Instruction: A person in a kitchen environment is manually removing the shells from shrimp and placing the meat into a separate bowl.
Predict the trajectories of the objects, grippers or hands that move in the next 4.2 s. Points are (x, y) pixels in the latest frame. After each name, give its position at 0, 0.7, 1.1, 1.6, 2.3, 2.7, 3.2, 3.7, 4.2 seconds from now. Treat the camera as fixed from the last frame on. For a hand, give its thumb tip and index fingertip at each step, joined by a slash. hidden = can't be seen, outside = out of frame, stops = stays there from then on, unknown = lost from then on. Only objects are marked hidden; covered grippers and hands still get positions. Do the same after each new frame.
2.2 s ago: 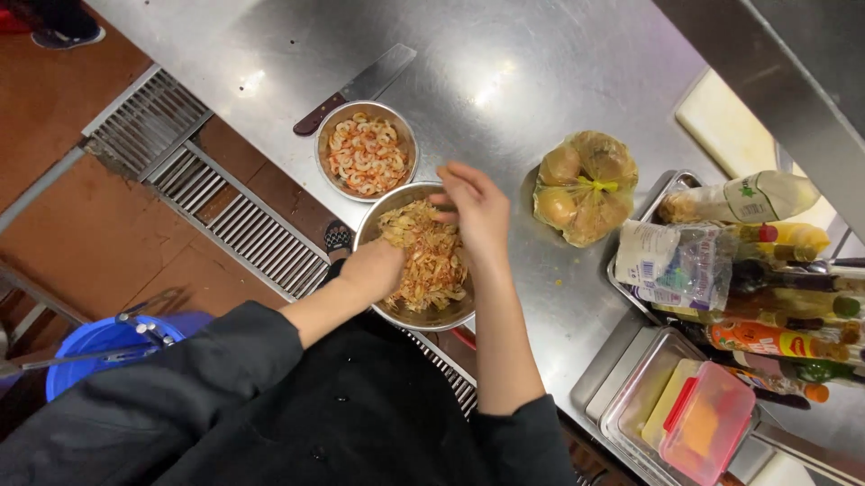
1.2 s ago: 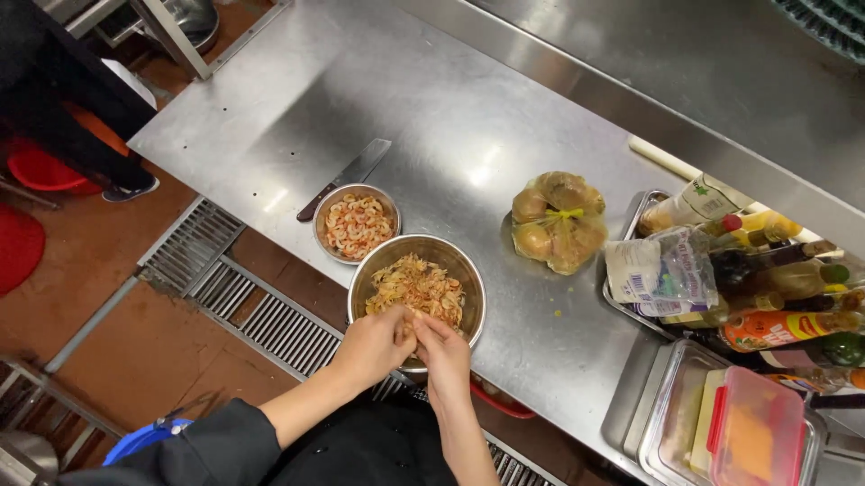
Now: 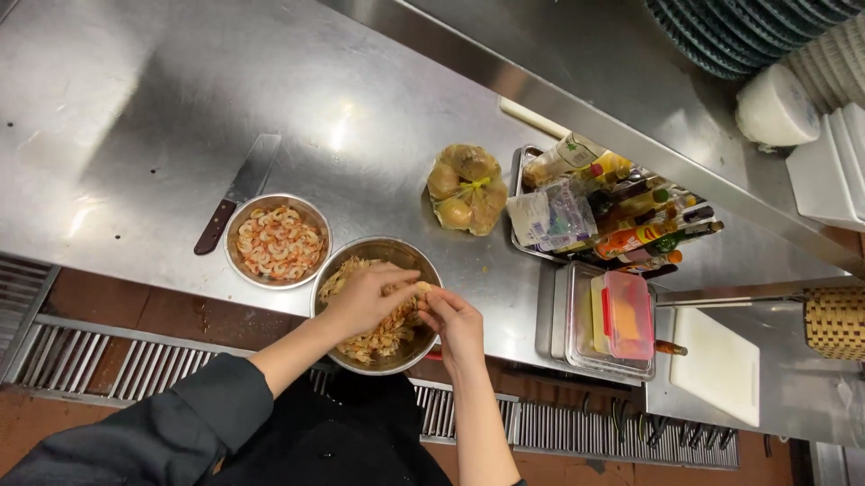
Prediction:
small curled shrimp: (423, 288) (412, 293) (415, 296) (411, 293) (415, 283) (413, 283) (426, 272) (423, 275) (429, 269)
left hand: (415, 288)/(420, 275) (403, 281)/(407, 284) (393, 285)/(404, 280) (402, 282)/(407, 283) (379, 283)/(388, 274) (409, 292)/(414, 275) (426, 270)/(423, 274) (406, 253)/(411, 254) (429, 289)/(433, 271)
right hand: (429, 296)/(429, 289) (418, 300)/(415, 296) (421, 299)/(419, 294) (419, 297)/(413, 292) (424, 290)/(420, 280) (421, 288)/(415, 288) (432, 272)/(426, 269) (441, 274)/(434, 273) (441, 277)/(437, 274)

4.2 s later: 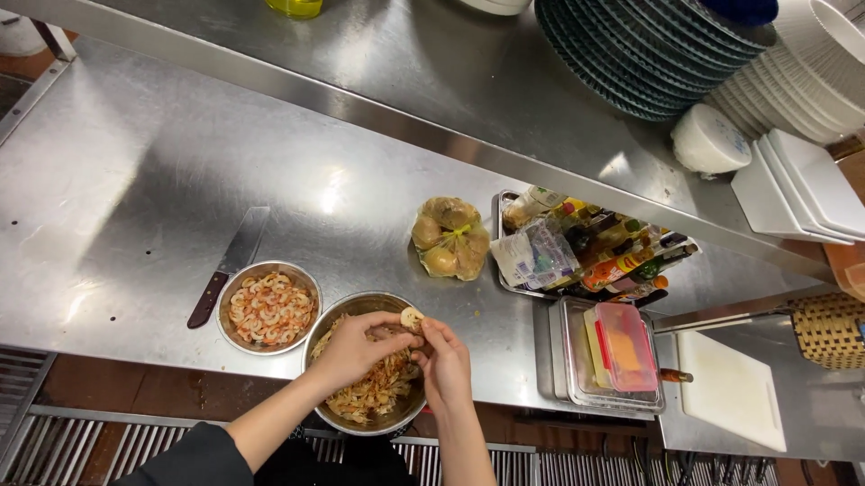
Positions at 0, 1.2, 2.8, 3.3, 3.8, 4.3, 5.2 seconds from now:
small curled shrimp: (411, 319) (405, 322) (390, 357) (296, 284) hidden hidden hidden
left hand: (411, 339)/(414, 321) (398, 311)/(399, 314) (364, 378)/(372, 353) (369, 420)/(383, 407) (303, 373)/(309, 359) (348, 375)/(345, 356) (364, 383)/(364, 386)
right hand: (424, 325)/(421, 323) (412, 327)/(409, 330) (393, 358)/(396, 377) (340, 274)/(353, 262) (410, 390)/(411, 386) (457, 384)/(464, 384) (421, 384)/(425, 382)

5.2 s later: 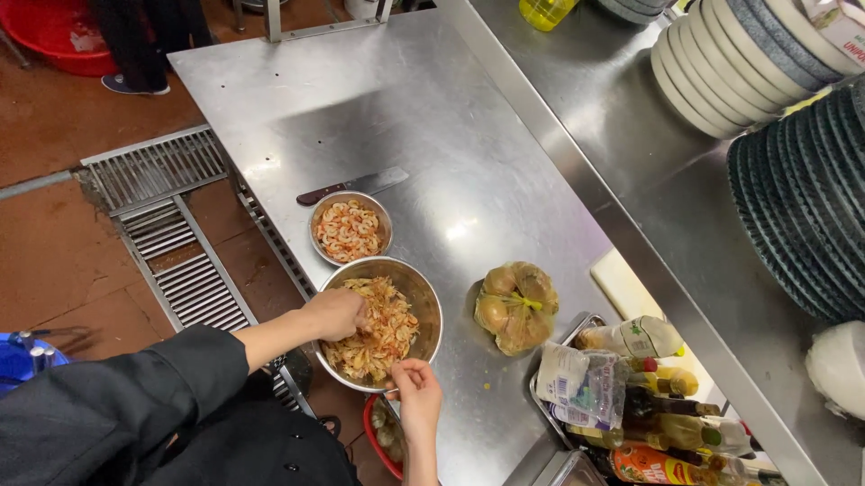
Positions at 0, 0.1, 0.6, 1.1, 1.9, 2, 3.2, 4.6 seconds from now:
small curled shrimp: hidden hidden (403, 317) (417, 301) (425, 309) (421, 302) (437, 305) (418, 320)
left hand: (357, 323)/(355, 326) (364, 317)/(361, 324) (376, 292)/(378, 290) (400, 294)/(411, 293) (407, 294)/(416, 296) (410, 298)/(417, 299) (431, 295)/(448, 292) (413, 317)/(416, 315)
right hand: (394, 365)/(397, 368) (381, 352)/(399, 330) (398, 319)/(401, 315) (415, 306)/(413, 305) (425, 315)/(428, 313) (421, 312)/(423, 312) (432, 321)/(436, 316) (418, 326)/(410, 326)

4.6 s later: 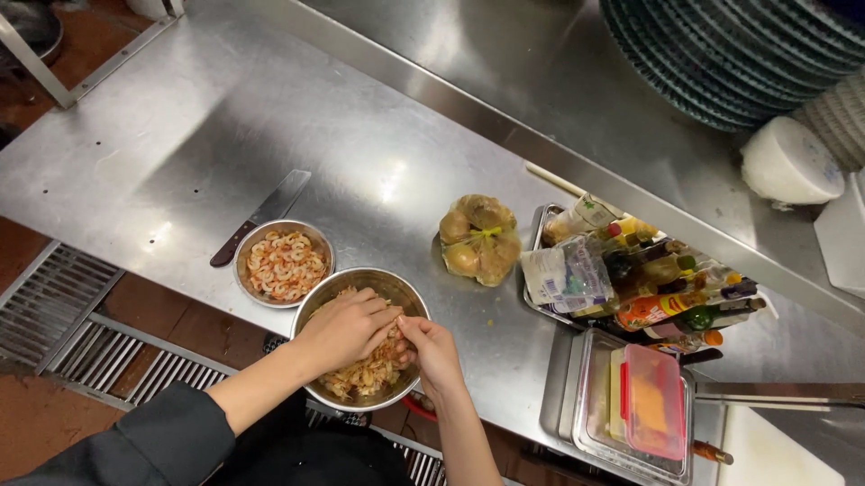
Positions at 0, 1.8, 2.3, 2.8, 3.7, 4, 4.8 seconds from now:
small curled shrimp: (397, 320) hidden hidden (402, 318) (379, 377) (364, 399) hidden

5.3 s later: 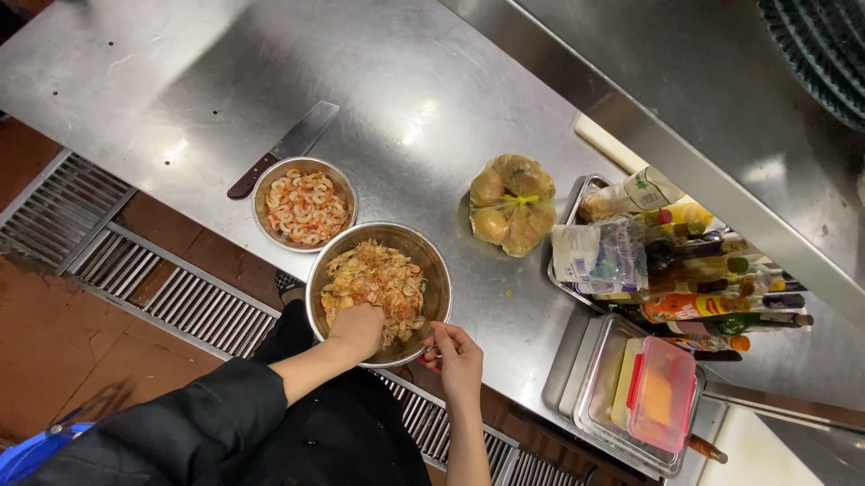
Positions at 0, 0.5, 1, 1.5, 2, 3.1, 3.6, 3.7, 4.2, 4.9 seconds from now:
small curled shrimp: hidden (377, 315) (409, 294) (413, 294) (418, 309) (420, 300) (415, 301) (415, 300) (424, 296) (417, 305)
left hand: (372, 333)/(371, 335) (375, 316)/(374, 327) (397, 303)/(410, 285) (400, 285)/(405, 279) (414, 307)/(425, 300) (381, 294)/(390, 288) (407, 295)/(413, 291) (406, 295)/(411, 291) (408, 296)/(409, 284) (413, 303)/(423, 294)
right hand: (437, 330)/(428, 326) (383, 312)/(374, 323) (412, 299)/(412, 289) (421, 304)/(422, 295) (423, 307)/(417, 299) (431, 301)/(428, 292) (423, 299)/(422, 289) (425, 298)/(422, 289) (433, 296)/(432, 288) (422, 301)/(420, 292)

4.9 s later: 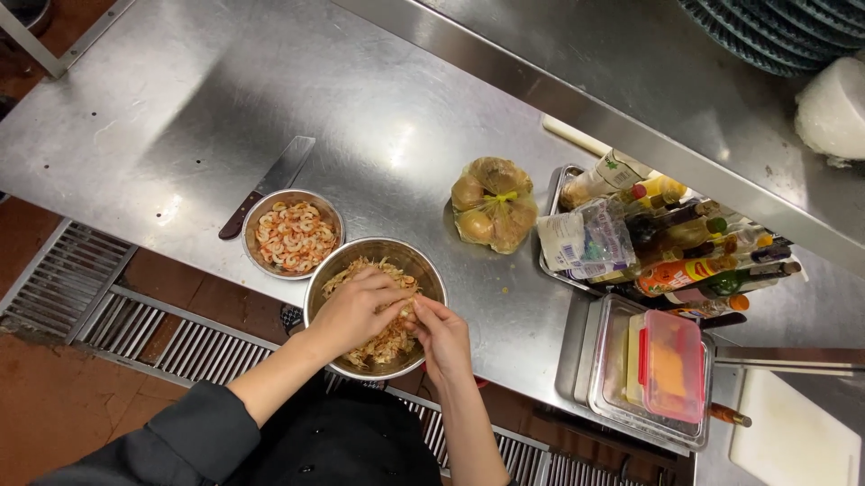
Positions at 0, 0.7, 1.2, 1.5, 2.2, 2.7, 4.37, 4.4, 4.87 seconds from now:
small curled shrimp: (409, 306) (409, 311) (399, 299) (391, 289) (321, 221) hidden hidden hidden hidden
left hand: (403, 303)/(412, 294) (384, 292)/(388, 289) (396, 308)/(400, 296) (392, 293)/(388, 295) (340, 300)/(340, 296) (358, 326)/(354, 325) unknown
right hand: (415, 304)/(413, 296) (416, 308)/(409, 306) (409, 302)/(402, 302) (400, 303)/(395, 306) (341, 225)/(343, 216) (389, 315)/(385, 320) unknown

